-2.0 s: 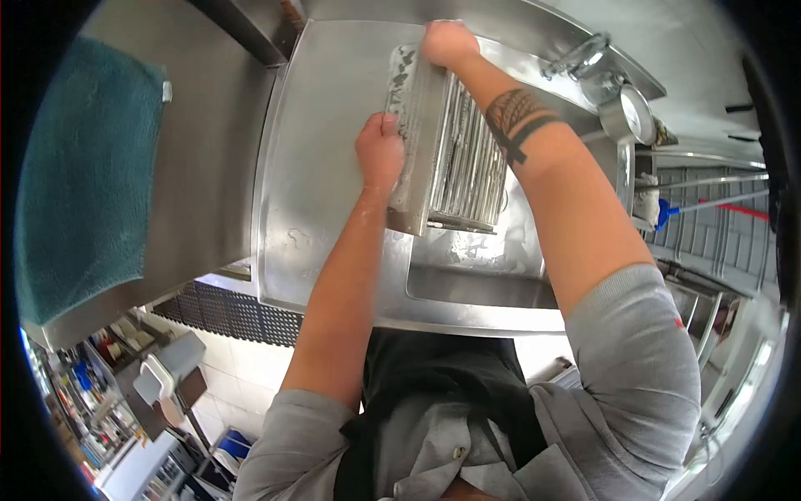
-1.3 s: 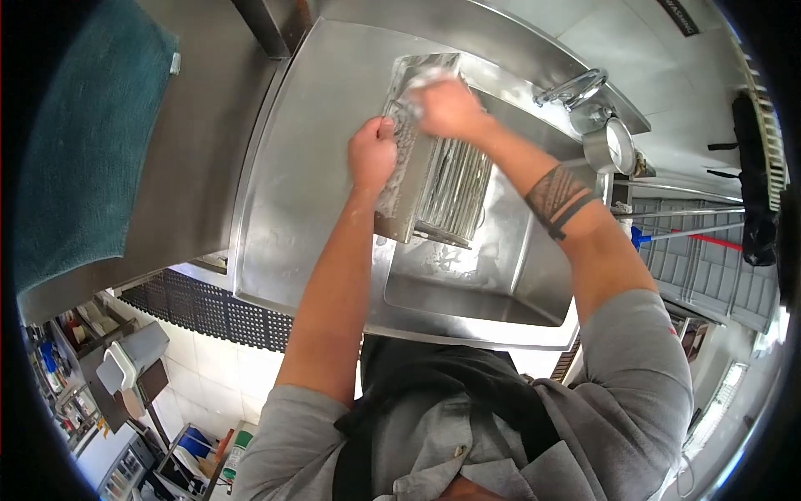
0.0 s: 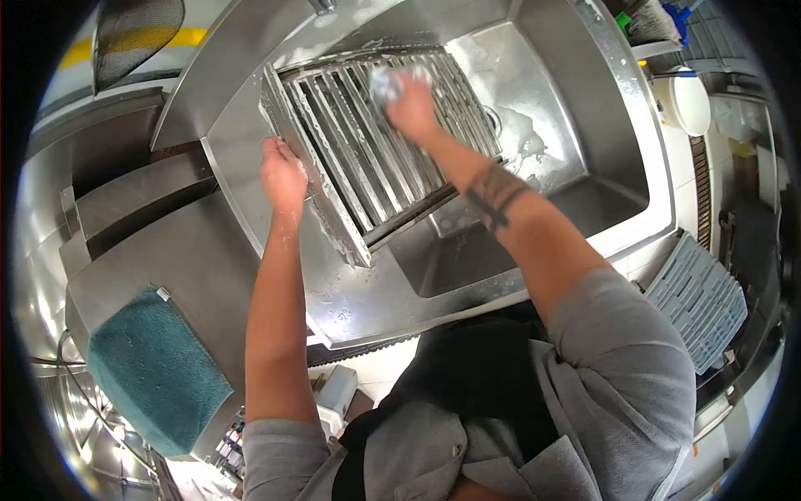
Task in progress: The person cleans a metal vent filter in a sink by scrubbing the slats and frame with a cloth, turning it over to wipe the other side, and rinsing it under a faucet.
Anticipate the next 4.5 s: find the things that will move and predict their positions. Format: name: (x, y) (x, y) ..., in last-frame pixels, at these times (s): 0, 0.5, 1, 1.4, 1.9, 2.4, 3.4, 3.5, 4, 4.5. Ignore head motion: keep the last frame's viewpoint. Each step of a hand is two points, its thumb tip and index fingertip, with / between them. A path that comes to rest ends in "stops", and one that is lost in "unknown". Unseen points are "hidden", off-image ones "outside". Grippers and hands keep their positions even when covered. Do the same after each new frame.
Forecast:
small soapy scrubbing cloth: (392, 84) (435, 145) (449, 171) (391, 68) (443, 131) (455, 158) (413, 82) (445, 147) (425, 103) (425, 152)
left hand: (280, 140)/(279, 140) (280, 139)/(280, 139) (280, 139)/(279, 139) (280, 139)/(278, 139) (280, 140)/(277, 139) (278, 140)/(277, 140) (278, 141)/(277, 139) (278, 140)/(277, 137) (279, 140)/(276, 136) (296, 128)/(279, 111)
right hand: (393, 95)/(388, 80) (425, 139)/(415, 120) (442, 168)/(431, 154) (392, 76)/(388, 59) (439, 134)/(433, 119) (449, 151)/(434, 137) (417, 107)/(409, 86) (445, 144)/(430, 122) (426, 116)/(420, 103) (425, 163)/(409, 147)

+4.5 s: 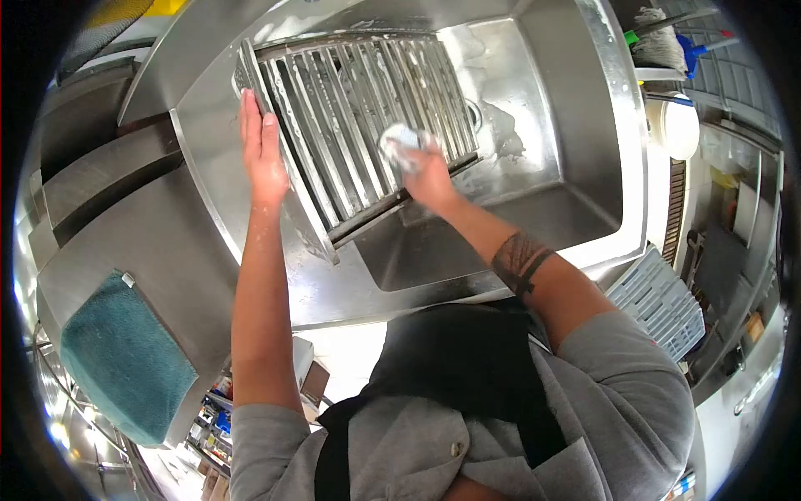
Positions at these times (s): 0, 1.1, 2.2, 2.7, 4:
small soapy scrubbing cloth: (400, 145) (394, 116) hidden (433, 123) (392, 41)
right hand: (399, 157)/(385, 139) (386, 127)/(387, 107) outside (435, 129)/(429, 111) (404, 64)/(396, 46)

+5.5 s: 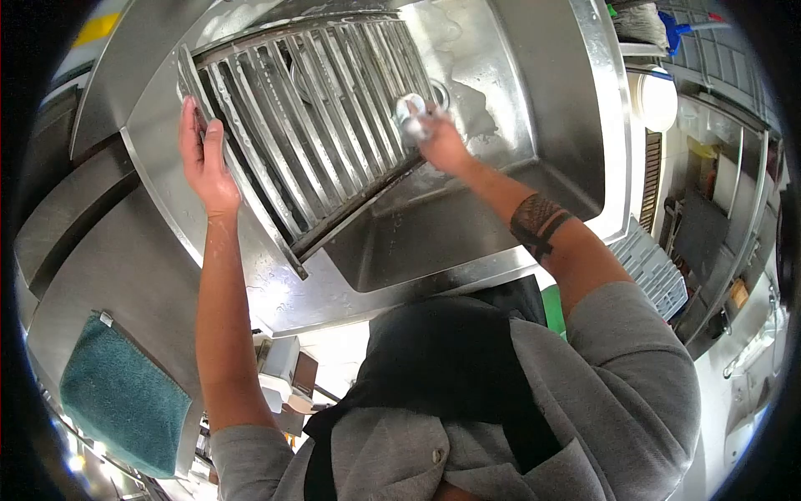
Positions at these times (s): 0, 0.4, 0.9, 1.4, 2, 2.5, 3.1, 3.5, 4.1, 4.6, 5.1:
small soapy scrubbing cloth: (413, 116) (372, 30) (378, 43) (401, 98) (402, 101) (416, 141) (377, 29) (380, 38) (370, 20) (380, 35) (409, 100)
right hand: (416, 151)/(408, 131) (369, 54)/(374, 39) (374, 48)/(382, 47) (391, 95)/(393, 88) (393, 96)/(392, 86) (410, 132)/(410, 122) (376, 42)/(375, 32) (377, 47)/(375, 33) (378, 31)/(380, 11) (379, 42)/(386, 26) (407, 115)/(400, 93)

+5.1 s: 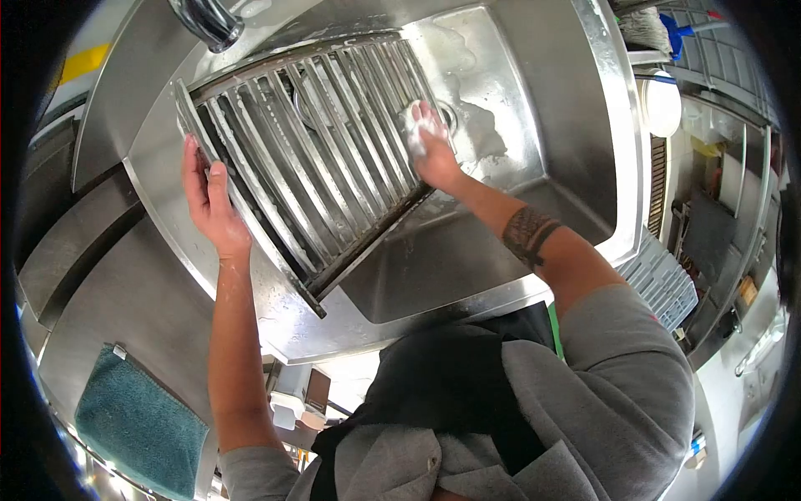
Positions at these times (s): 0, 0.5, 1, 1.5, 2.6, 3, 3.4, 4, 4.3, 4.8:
small soapy scrubbing cloth: (418, 127) (436, 155) (423, 125) (412, 97) (419, 117) (383, 48) (411, 102) (390, 56) (427, 127) (411, 79)
right hand: (416, 142)/(409, 119) (438, 167)/(425, 143) (422, 137)/(414, 120) (407, 107)/(411, 87) (413, 122)/(415, 110) (385, 65)/(392, 53) (404, 109)/(407, 95) (391, 71)/(394, 54) (420, 142)/(422, 119) (401, 99)/(404, 66)

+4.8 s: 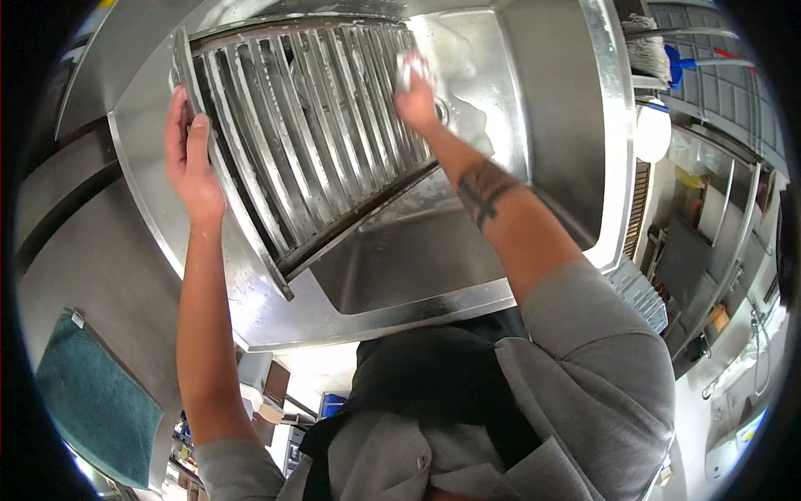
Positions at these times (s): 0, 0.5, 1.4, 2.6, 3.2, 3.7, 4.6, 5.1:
slatted metal vent filter: (304, 135) (309, 131) (299, 132) (314, 116) (319, 117) (313, 118) (311, 120) (313, 124)
small soapy scrubbing cloth: (411, 69) (433, 154) outside (405, 68) (416, 33) (428, 67) (398, 34) (397, 36)
right hand: (397, 87)/(405, 54) (439, 154)/(442, 143) outside (407, 82)/(413, 58) (413, 47)/(425, 42) (422, 72)/(430, 75) (399, 52)/(408, 40) (398, 39)/(401, 33)

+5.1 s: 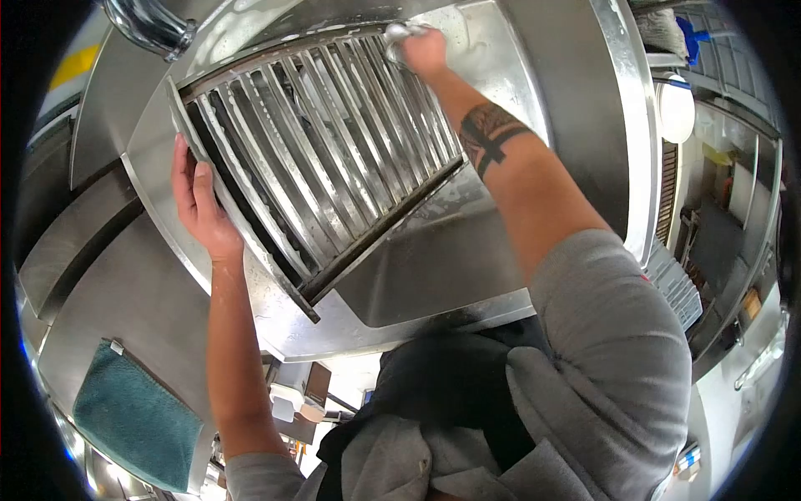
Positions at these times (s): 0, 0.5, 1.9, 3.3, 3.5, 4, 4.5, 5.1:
slatted metal vent filter: (318, 153) (317, 154) (312, 174) (318, 210) (325, 200) (332, 181) (339, 206) (310, 240)
small soapy scrubbing cloth: (398, 40) (382, 45) (418, 165) (227, 102) (239, 91) (274, 82) (469, 92) (376, 271)
left hand: (197, 166)/(184, 139) (196, 167)/(184, 140) (200, 162)/(184, 142) (224, 204)/(199, 179) (231, 215)/(204, 186) (230, 216)/(208, 183) (230, 216)/(209, 188) (212, 209)/(195, 185)
right hand: (399, 43)/(402, 36) (390, 61)/(382, 42) (416, 180)/(418, 148) (239, 126)/(219, 99) (255, 101)/(251, 83) (285, 91)/(278, 82) (456, 106)/(467, 106) (375, 263)/(368, 269)

